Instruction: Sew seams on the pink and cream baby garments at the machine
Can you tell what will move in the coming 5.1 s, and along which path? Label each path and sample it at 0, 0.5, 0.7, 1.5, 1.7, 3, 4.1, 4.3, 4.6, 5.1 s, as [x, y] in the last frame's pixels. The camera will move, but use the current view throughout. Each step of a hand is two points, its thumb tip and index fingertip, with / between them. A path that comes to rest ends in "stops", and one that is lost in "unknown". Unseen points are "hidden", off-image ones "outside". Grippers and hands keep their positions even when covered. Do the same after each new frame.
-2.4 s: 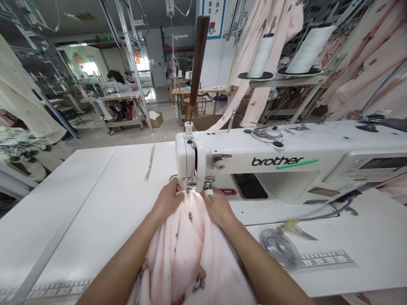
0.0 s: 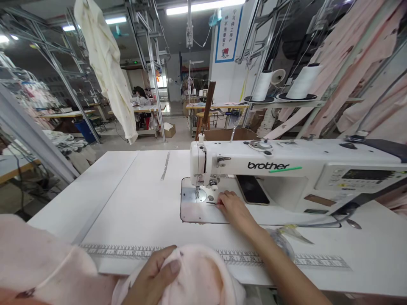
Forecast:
pink fleece baby garment with bear print: [198, 278] [193, 278] [194, 279] [185, 293] [186, 293] [185, 291] [189, 282] [172, 277] [142, 284] [170, 266]
red thread snips: [215, 203] [202, 208] [199, 207] [228, 215] stops
left hand: [174, 260]/[178, 251] [174, 255]/[181, 250] [173, 256]/[179, 251] [179, 250]/[176, 265] [180, 251]/[180, 262] [191, 262]/[184, 249] [176, 299]/[192, 271] [162, 248]/[172, 243] [188, 197]/[177, 199] [134, 221]/[138, 222]
right hand: [221, 204]/[218, 206] [208, 210]/[207, 209] [207, 208]/[204, 210] [190, 253]/[196, 260] [197, 242]/[199, 252] [197, 240]/[201, 251] [189, 222]/[195, 230] [188, 221]/[187, 228] unknown

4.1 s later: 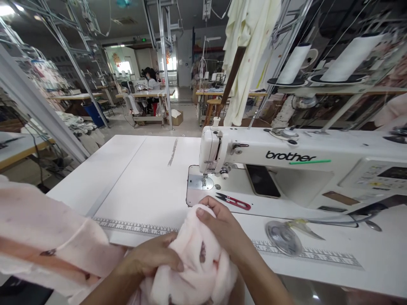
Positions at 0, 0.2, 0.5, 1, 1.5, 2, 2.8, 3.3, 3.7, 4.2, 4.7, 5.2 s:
pink fleece baby garment with bear print: [194, 258] [179, 253] [150, 256] [176, 243] [163, 274] [159, 274] [166, 283] [180, 276] [169, 268] [149, 274] [149, 270] [127, 274]
left hand: [181, 271]/[196, 249] [169, 226]/[179, 223] [199, 179]/[187, 181] [142, 199]/[145, 201] [134, 243]/[149, 233] [131, 228]/[140, 231] [167, 240]/[176, 216] [174, 280]/[195, 261] [163, 266]/[180, 246] [153, 215]/[151, 228] [147, 208]/[147, 222] [132, 228]/[131, 222]

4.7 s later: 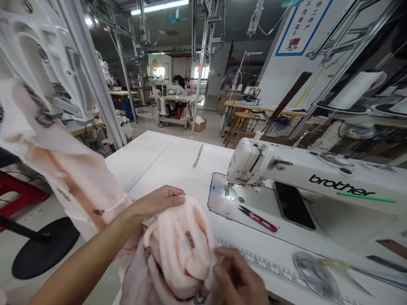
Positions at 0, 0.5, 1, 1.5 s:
pink fleece baby garment with bear print: [179, 250] [164, 246] [167, 255] [163, 262]
left hand: [187, 196]/[181, 209] [166, 211]/[168, 205] [162, 217]/[157, 212] [157, 219]/[153, 217]
right hand: [212, 257]/[212, 253] [160, 286]/[163, 250] [183, 230]/[176, 225] [173, 227]/[173, 235]

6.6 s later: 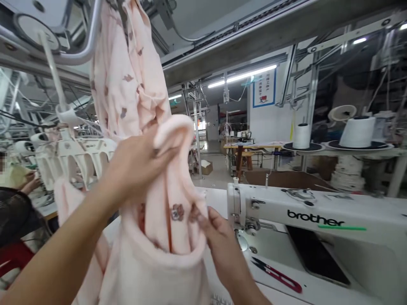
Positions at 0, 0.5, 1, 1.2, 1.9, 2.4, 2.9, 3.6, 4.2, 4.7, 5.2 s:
pink fleece baby garment with bear print: [162, 233] [209, 291] [188, 288] [188, 293] [190, 289] [191, 287] [221, 290] [228, 295] [232, 295] [231, 296] [228, 293]
left hand: [173, 151]/[163, 146] [218, 268]/[219, 261] outside [232, 294]/[237, 303] [225, 287]/[239, 299] [220, 269]/[225, 272] [234, 248]/[228, 250] [232, 236]/[235, 241] [232, 235]/[234, 238] stops
right hand: [199, 210]/[195, 210] [237, 273]/[233, 280] outside [248, 294]/[238, 284] [235, 286]/[241, 301] [233, 287]/[231, 282] [238, 254]/[237, 260] [250, 246]/[248, 251] [251, 245]/[249, 252] stops

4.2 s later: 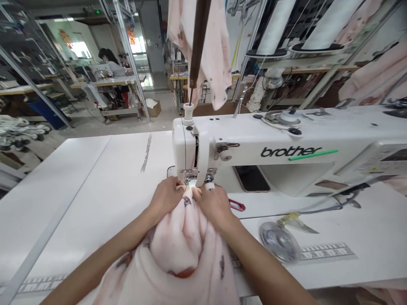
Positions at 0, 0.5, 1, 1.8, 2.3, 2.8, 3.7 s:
pink fleece baby garment with bear print: [181, 254] [180, 254] [178, 252] [179, 250] [179, 245] [179, 245] [181, 240]
left hand: [179, 188]/[181, 190] [178, 188]/[181, 188] [177, 185]/[180, 187] [180, 183]/[182, 182] [177, 182]/[182, 181] [176, 184]/[181, 182] [179, 187]/[180, 188]
right hand: [198, 189]/[197, 196] [196, 187]/[196, 193] [197, 186]/[196, 193] [198, 187]/[197, 192] [197, 184]/[195, 189] [203, 182]/[197, 188] [204, 181]/[197, 188]

